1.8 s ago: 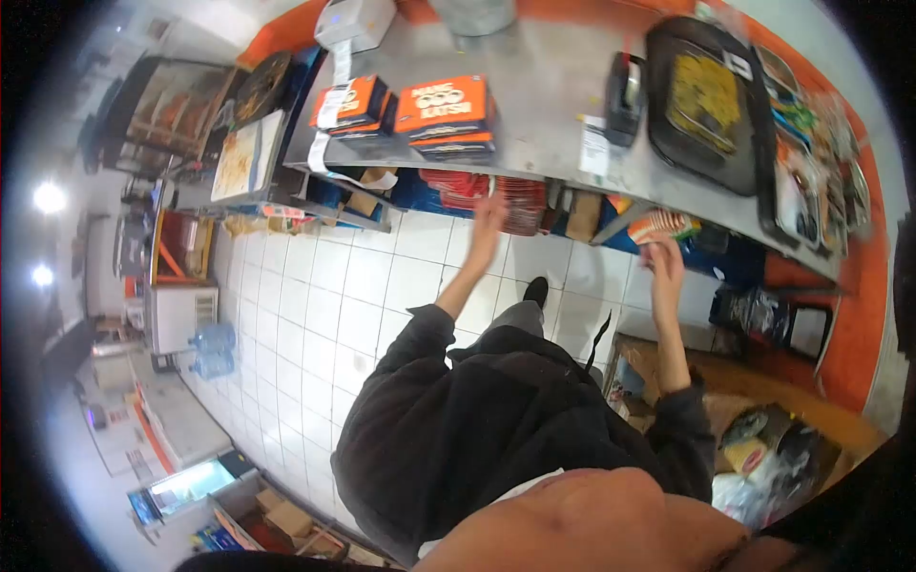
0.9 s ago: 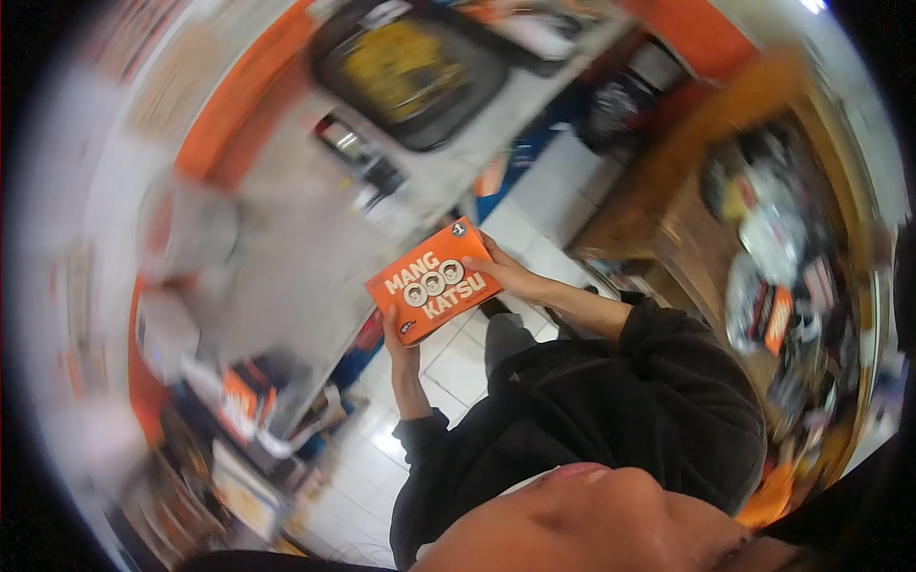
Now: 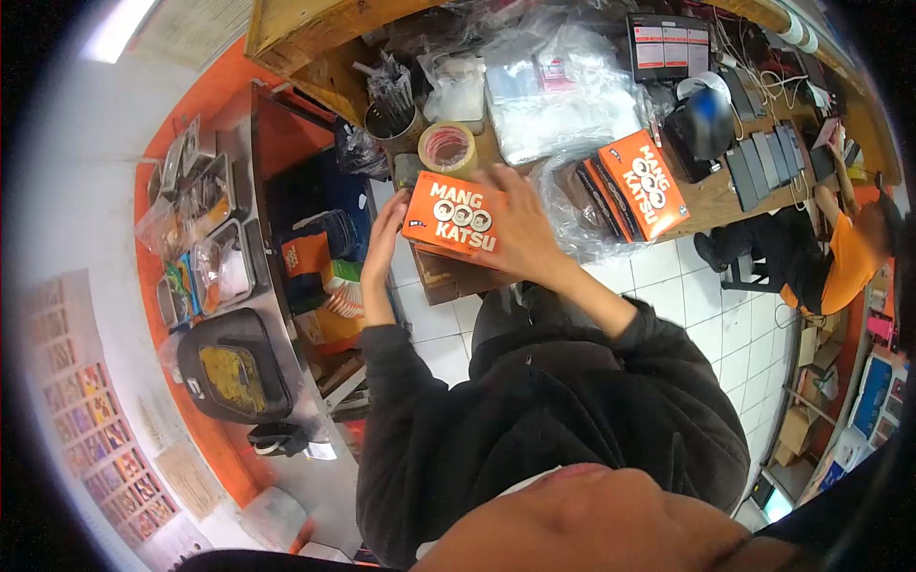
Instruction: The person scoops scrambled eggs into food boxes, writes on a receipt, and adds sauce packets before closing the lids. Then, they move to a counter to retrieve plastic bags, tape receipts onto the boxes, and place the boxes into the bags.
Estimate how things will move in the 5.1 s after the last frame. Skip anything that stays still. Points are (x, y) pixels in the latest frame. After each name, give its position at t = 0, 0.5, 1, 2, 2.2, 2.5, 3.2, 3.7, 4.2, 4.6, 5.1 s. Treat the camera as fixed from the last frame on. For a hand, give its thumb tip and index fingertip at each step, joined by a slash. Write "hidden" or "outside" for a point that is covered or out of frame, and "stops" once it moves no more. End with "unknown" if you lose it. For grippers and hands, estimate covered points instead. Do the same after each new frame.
orange Mang Katsu food box: (458, 219) (570, 209) (650, 232) (562, 203) (571, 213) (571, 213) (571, 213) hidden hidden hidden hidden
orange Mang Katsu food box: (449, 253) (454, 226) (449, 239) (449, 239) (449, 239) (438, 234) (581, 208) (555, 203) hidden hidden hidden
clear plastic bag: (572, 209) (572, 209) (572, 209) (558, 222) (566, 235) (551, 229) (542, 225) (552, 241) hidden hidden hidden
left hand: (405, 208)/(404, 189) (501, 224)/(491, 205) (538, 221)/(520, 200) (563, 245)/(551, 236) (555, 246)/(539, 233) (555, 244)/(538, 224) (551, 237)/(563, 209) (571, 275)/(554, 237) (321, 429)/(324, 426) (313, 466)/(320, 464) (314, 458)/(319, 459)
right hand: (473, 241)/(498, 165) (574, 235)/(596, 158) (650, 250)/(667, 187) (562, 211)/(577, 176) (503, 225)/(511, 185) (437, 259)/(440, 198) (573, 228)/(583, 181) (576, 195)/(581, 164) (311, 330)/(307, 319) (280, 445)/(285, 443) (302, 430)/(309, 427)

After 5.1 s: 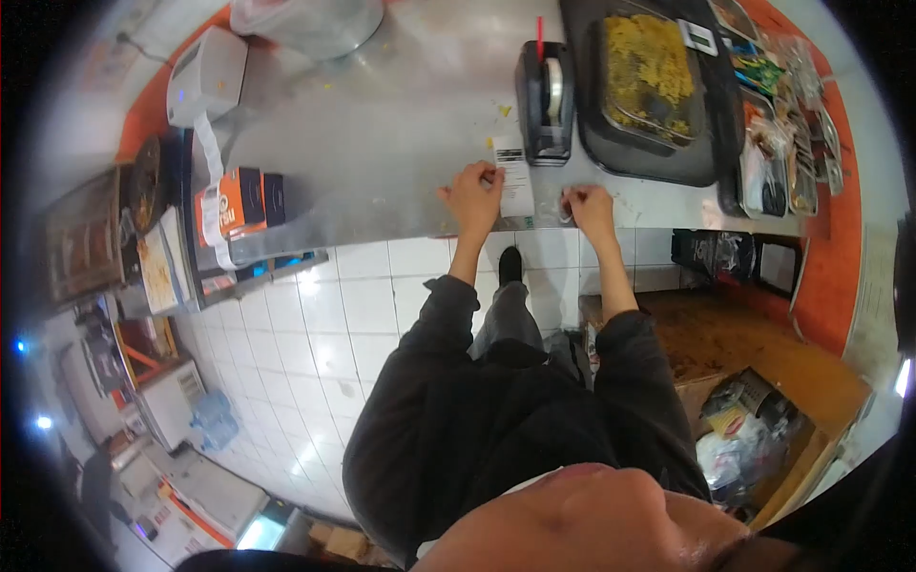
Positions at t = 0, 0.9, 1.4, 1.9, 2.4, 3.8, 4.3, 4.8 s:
orange Mang Katsu food box: hidden (680, 507) (680, 507) (680, 507) (666, 491) (684, 558) (685, 569) (685, 569)
stack of orange Mang Katsu boxes: (661, 507) (661, 507) (661, 507) (661, 507) (644, 489) (655, 525) stops
clear plastic bag: hidden (654, 499) (654, 499) (654, 499) (641, 481) (676, 535) stops
short white receipt: (512, 177) (676, 521) (674, 504) (674, 501) (655, 479) (667, 515) stops
long curled white receipt: (686, 529) (686, 529) (686, 529) (686, 529) (686, 529) (686, 529) (679, 531) (648, 540)
left hand: (502, 168)/(495, 171) (686, 520)/(691, 517) (679, 502)/(681, 510) (682, 501)/(685, 507) (682, 485)/(676, 475) (659, 528)/(664, 530) (629, 531)/(637, 532) (639, 534)/(643, 535)
right hand: (572, 184)/(570, 192) (659, 533)/(660, 527) (663, 526)/(667, 523) (666, 511)/(678, 520) (658, 503)/(654, 494) (625, 523)/(628, 521) (668, 544)/(670, 545) (653, 553)/(656, 556)

